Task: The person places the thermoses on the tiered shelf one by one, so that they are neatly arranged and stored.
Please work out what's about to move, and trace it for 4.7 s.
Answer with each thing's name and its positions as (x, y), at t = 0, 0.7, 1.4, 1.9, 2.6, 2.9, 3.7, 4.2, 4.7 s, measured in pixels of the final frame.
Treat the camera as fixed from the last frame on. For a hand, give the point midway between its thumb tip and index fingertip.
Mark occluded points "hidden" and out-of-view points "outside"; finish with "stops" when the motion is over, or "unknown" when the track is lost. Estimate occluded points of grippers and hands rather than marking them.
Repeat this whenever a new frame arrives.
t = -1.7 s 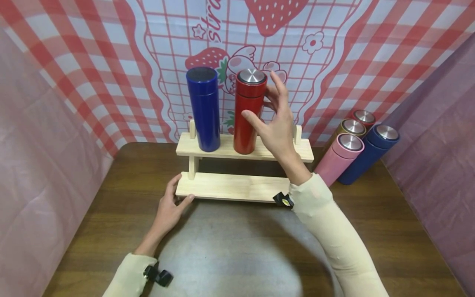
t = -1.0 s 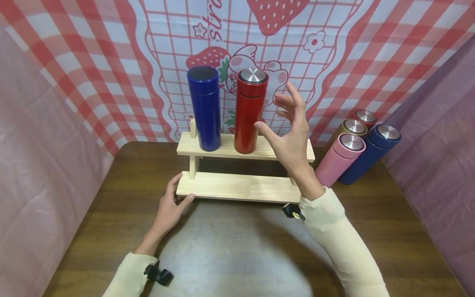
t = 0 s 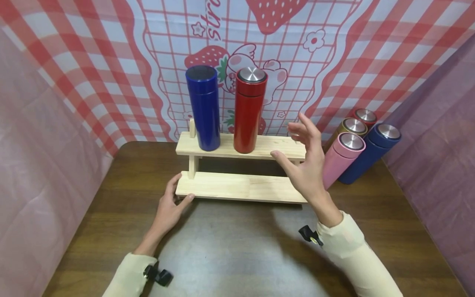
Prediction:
right hand: (290, 132) (304, 149) (329, 160) (353, 151) (357, 152) (351, 152) stops

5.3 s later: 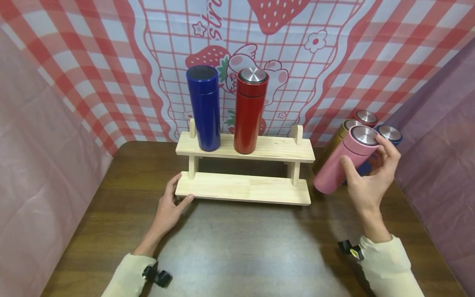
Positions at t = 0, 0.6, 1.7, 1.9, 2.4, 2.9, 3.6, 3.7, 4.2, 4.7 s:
pink thermos: (345, 159) (348, 147) (318, 131) (314, 127) (304, 118) (298, 115) (296, 113) stops
right hand: (364, 146) (367, 133) (339, 109) (332, 105) (321, 96) (315, 93) (311, 92) stops

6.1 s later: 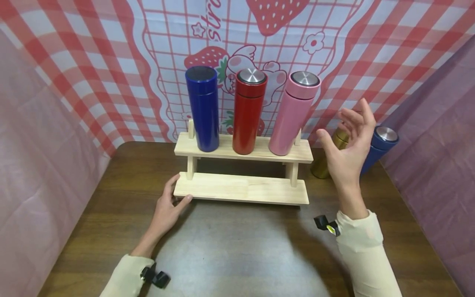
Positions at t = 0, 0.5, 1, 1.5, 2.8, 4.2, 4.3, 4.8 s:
navy thermos with silver lid: (373, 153) (373, 153) (373, 153) (373, 153) (373, 153) (363, 154) stops
right hand: (343, 115) (355, 123) (365, 129) (380, 129) (389, 135) (382, 139) stops

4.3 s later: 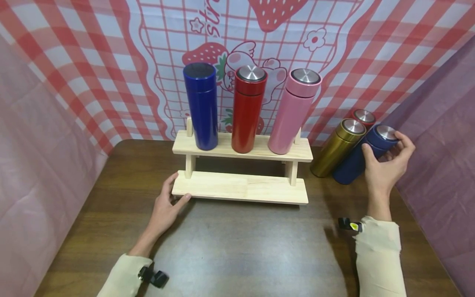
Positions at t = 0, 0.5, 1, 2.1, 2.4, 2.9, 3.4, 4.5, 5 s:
navy thermos with silver lid: (364, 154) (365, 155) (367, 155) (387, 151) (388, 150) (380, 151) (356, 153) (323, 158) (307, 163)
right hand: (382, 138) (383, 138) (386, 138) (414, 134) (416, 133) (405, 134) (378, 137) (343, 143) (326, 147)

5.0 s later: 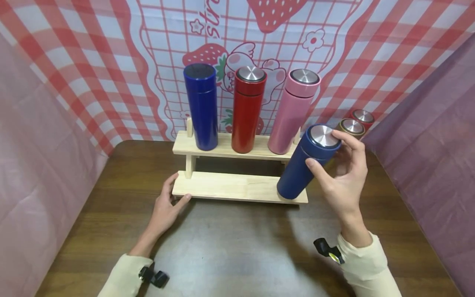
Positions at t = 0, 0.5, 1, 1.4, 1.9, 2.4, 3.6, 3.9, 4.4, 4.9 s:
navy thermos with silver lid: (307, 163) (287, 165) (269, 164) (257, 164) (239, 164) (222, 165) (203, 163) (201, 163) (199, 157) (197, 157)
right hand: (325, 147) (301, 149) (282, 148) (267, 150) (248, 149) (229, 151) (209, 148) (207, 147) (205, 142) (202, 142)

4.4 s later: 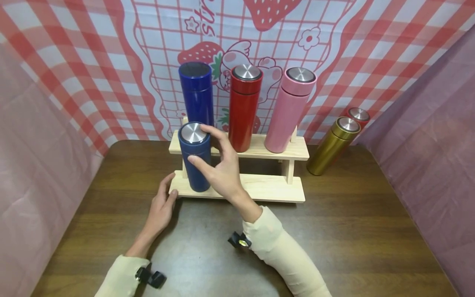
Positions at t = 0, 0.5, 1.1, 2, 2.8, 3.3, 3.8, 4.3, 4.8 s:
right hand: (201, 141) (198, 141) (200, 141) (218, 136) (255, 137) (276, 138) (303, 134) (333, 128) (350, 125)

